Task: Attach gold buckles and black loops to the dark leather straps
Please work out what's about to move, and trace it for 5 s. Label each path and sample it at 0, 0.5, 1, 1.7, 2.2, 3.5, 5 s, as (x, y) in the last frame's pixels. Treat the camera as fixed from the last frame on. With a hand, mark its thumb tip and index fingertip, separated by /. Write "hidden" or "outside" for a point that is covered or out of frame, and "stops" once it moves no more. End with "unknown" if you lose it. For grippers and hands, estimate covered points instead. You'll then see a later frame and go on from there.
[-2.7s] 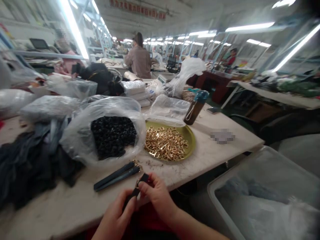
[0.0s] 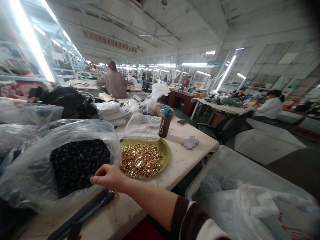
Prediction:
dark leather strap: hidden (89, 232) outside outside outside outside outside
gold buckle: hidden hidden hidden hidden outside (119, 234) (122, 235)
black loop: hidden (106, 203) (109, 208) (104, 226) outside outside outside
right hand: (92, 181)/(95, 178) (108, 205)/(108, 199) (109, 198)/(109, 207) (105, 217)/(101, 221) (101, 235)/(104, 236) outside outside

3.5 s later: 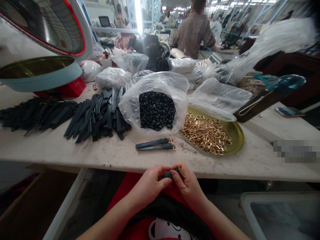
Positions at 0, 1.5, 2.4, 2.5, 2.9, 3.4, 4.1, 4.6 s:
dark leather strap: (166, 176) (165, 174) (166, 177) (165, 177) (168, 182) (159, 210) (167, 186) (159, 144)
gold buckle: (178, 171) (178, 172) (181, 175) (181, 176) (179, 178) (178, 177) (179, 187) hidden
black loop: (170, 175) (169, 173) (169, 176) (168, 176) (169, 181) (171, 186) (168, 186) hidden
left hand: (170, 182)/(175, 172) (169, 178)/(166, 186) (169, 180)/(166, 190) (168, 179)/(166, 188) (171, 183)/(171, 194) (168, 186)/(171, 198) (165, 188)/(164, 198) (162, 149)/(161, 147)
right hand: (172, 171)/(171, 171) (173, 171)/(171, 172) (174, 173)/(170, 172) (173, 174)/(170, 171) (174, 179)/(170, 177) (177, 182)/(174, 184) (172, 188)/(165, 180) (166, 144)/(165, 145)

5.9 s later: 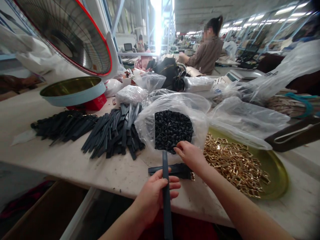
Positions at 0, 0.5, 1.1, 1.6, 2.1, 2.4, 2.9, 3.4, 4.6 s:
dark leather strap: (166, 195) (167, 177) (181, 197) (180, 181) (186, 185) (190, 184) (185, 189) (186, 199) (190, 214)
gold buckle: hidden hidden hidden hidden hidden (209, 158) (192, 190) (186, 196) (186, 213)
black loop: (174, 148) (181, 159) (187, 193) (186, 174) hidden hidden hidden hidden hidden
left hand: (170, 181)/(171, 171) (170, 177)/(173, 182) (183, 202)/(185, 209) (183, 188)/(184, 190) (189, 190)/(187, 199) (195, 189)/(193, 197) (195, 194)/(189, 200) (190, 205)/(190, 210) (195, 219)/(189, 225)
right hand: (177, 148)/(178, 150) (183, 157)/(183, 159) (184, 195)/(184, 195) (201, 166)/(199, 168) (212, 152)/(214, 157) (211, 159)/(211, 163) (194, 196)/(195, 190) (191, 199)/(189, 195) (196, 211)/(191, 212)

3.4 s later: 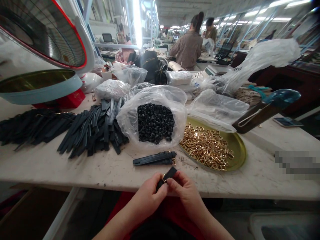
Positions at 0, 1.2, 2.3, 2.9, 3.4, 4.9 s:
dark leather strap: (164, 180) (166, 199) (165, 199) (155, 159) (150, 166) (158, 190)
gold buckle: (164, 178) (163, 191) (164, 196) hidden hidden (168, 187)
black loop: hidden hidden hidden (167, 136) (164, 155) (166, 194)
left hand: (167, 184)/(168, 189) (170, 194)/(166, 201) (168, 199)/(159, 206) (159, 165)/(159, 167) (157, 164)/(159, 166) (163, 189)/(161, 189)
right hand: (168, 179)/(167, 177) (171, 187)/(168, 190) (165, 195)/(169, 197) (169, 138)/(169, 138) (165, 154)/(167, 158) (168, 193)/(166, 195)

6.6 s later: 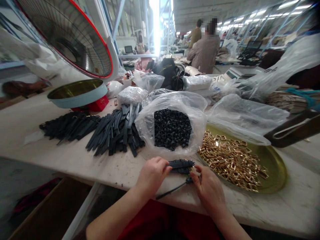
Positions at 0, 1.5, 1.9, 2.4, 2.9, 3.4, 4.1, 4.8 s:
dark leather strap: (174, 189) (174, 175) stops
dark leather strap: hidden (175, 201) (163, 185) (159, 197) (173, 183) (177, 191) (186, 193) (184, 189)
black loop: (189, 181) (190, 172) (190, 172) (190, 172) hidden hidden hidden hidden
black loop: hidden hidden (183, 140) (186, 141) (186, 176) (187, 184) (179, 196) hidden
left hand: (168, 165)/(167, 165) (175, 182)/(175, 184) (166, 178)/(170, 176) (170, 176)/(170, 182) (176, 183)/(177, 193) (179, 194)/(177, 205) (184, 200)/(183, 184) (190, 197)/(188, 202)
right hand: (192, 172)/(195, 168) (187, 162)/(189, 170) (184, 142)/(183, 141) (184, 139)/(186, 143) (187, 181)/(186, 171) (187, 182)/(187, 180) (185, 197)/(184, 193) (222, 160)/(220, 161)

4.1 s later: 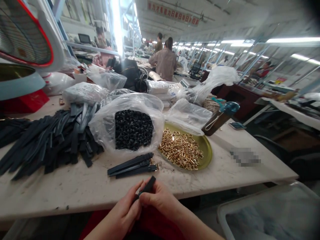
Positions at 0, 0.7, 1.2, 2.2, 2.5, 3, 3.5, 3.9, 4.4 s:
dark leather strap: (144, 191) (141, 187) (132, 203) (140, 198) (137, 203) (139, 201) (140, 192) (142, 190) (140, 199)
gold buckle: hidden (174, 149) (144, 179) (146, 187) (134, 206) (136, 202) (138, 193) (139, 192) (138, 200)
left hand: (141, 198)/(143, 183) (145, 193)/(145, 199) (144, 178)/(143, 185) (137, 204)/(136, 216) (138, 213)/(139, 212) (141, 207)/(138, 212) (142, 196)/(138, 205) (145, 196)/(140, 205) (145, 205)/(135, 214)
right hand: (142, 195)/(142, 191) (175, 152)/(174, 154) (146, 189)/(141, 188) (149, 187)/(150, 182) (137, 207)/(141, 201) (143, 194)/(145, 199) (145, 186)/(144, 192) (147, 185)/(146, 192) (140, 201)/(143, 201)

